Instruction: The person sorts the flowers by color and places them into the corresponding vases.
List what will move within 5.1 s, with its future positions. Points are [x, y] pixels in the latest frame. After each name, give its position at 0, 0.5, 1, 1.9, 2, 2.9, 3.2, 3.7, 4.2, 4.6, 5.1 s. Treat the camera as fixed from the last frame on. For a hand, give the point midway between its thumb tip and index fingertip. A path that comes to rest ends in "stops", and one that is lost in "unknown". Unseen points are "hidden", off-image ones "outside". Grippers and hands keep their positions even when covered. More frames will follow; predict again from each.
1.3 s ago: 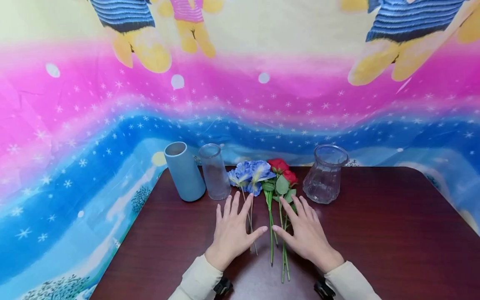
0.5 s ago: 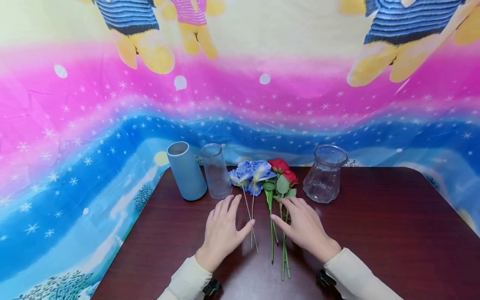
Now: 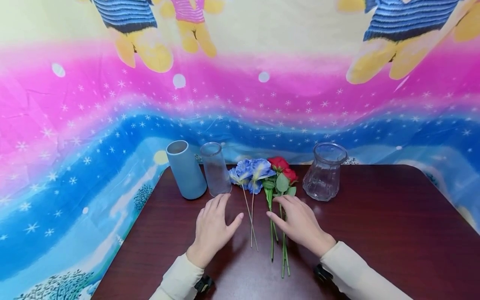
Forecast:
blue ceramic vase: [187, 171] [187, 171] [187, 171] [187, 171] [187, 171] [186, 169] [186, 169] [185, 169] [183, 171] [183, 176] [190, 181]
left hand: [238, 205] [226, 201] [209, 193] [180, 177] [178, 175] [184, 166] [185, 165] [185, 165] [182, 167] [184, 172] [189, 178]
right hand: [273, 208] [268, 206] [260, 205] [248, 202] [247, 202] [243, 201] [243, 200] [240, 202] [237, 205] [242, 207] [249, 212]

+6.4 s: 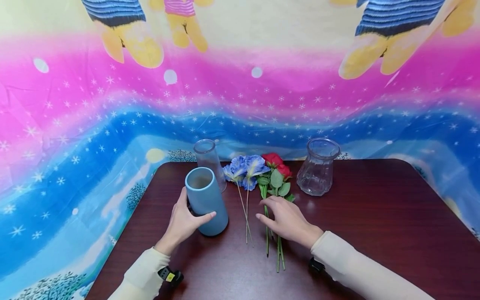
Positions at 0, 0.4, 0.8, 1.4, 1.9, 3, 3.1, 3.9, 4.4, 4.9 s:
left hand: [207, 198] [205, 199] [203, 200] [188, 185] [184, 175] [188, 179] stops
right hand: [261, 211] [260, 211] [259, 211] [259, 208] [257, 205] [248, 205] [247, 206] [244, 205] [246, 204] [249, 199]

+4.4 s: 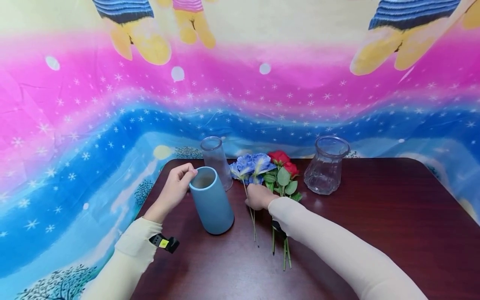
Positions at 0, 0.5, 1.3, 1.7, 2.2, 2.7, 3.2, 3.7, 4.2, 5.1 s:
blue iris flower: [243, 168] [247, 165] [245, 152] [238, 145] [231, 129] [224, 104] [213, 81] [208, 59] [196, 86] [190, 122]
right hand: [252, 202] [256, 198] [257, 194] [254, 191] [246, 182] [236, 165] [224, 150] [213, 137] [207, 151] [206, 175]

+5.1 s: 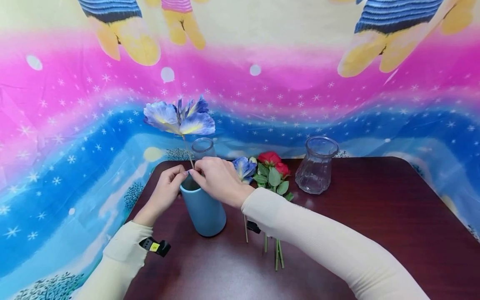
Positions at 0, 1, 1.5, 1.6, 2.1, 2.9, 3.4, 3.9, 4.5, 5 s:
blue iris flower: [181, 123] [191, 158] stops
right hand: [197, 176] [202, 181] [215, 183] [219, 183] [240, 187] [252, 193] [251, 193] [247, 195] [246, 201] [245, 202]

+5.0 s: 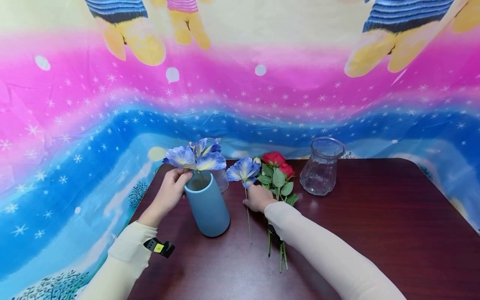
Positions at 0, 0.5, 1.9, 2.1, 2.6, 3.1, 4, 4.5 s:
blue iris flower: [244, 172] [244, 173] [249, 166] [252, 164] [256, 157] [261, 146] [260, 128] [243, 116]
right hand: [249, 202] [251, 203] [258, 201] [260, 200] [263, 197] [265, 190] [260, 182] [247, 176]

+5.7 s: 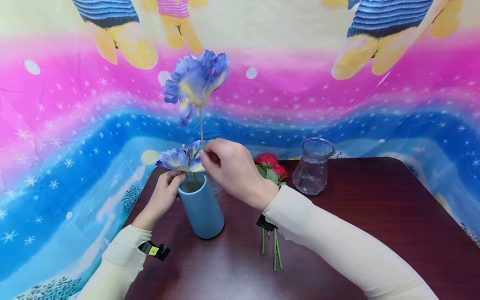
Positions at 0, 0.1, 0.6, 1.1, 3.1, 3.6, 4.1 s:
blue iris flower: [197, 86] [196, 83] [183, 70] [175, 103] [181, 180] stops
right hand: [206, 159] [204, 158] [191, 146] [191, 163] [220, 194] [231, 196] [241, 198]

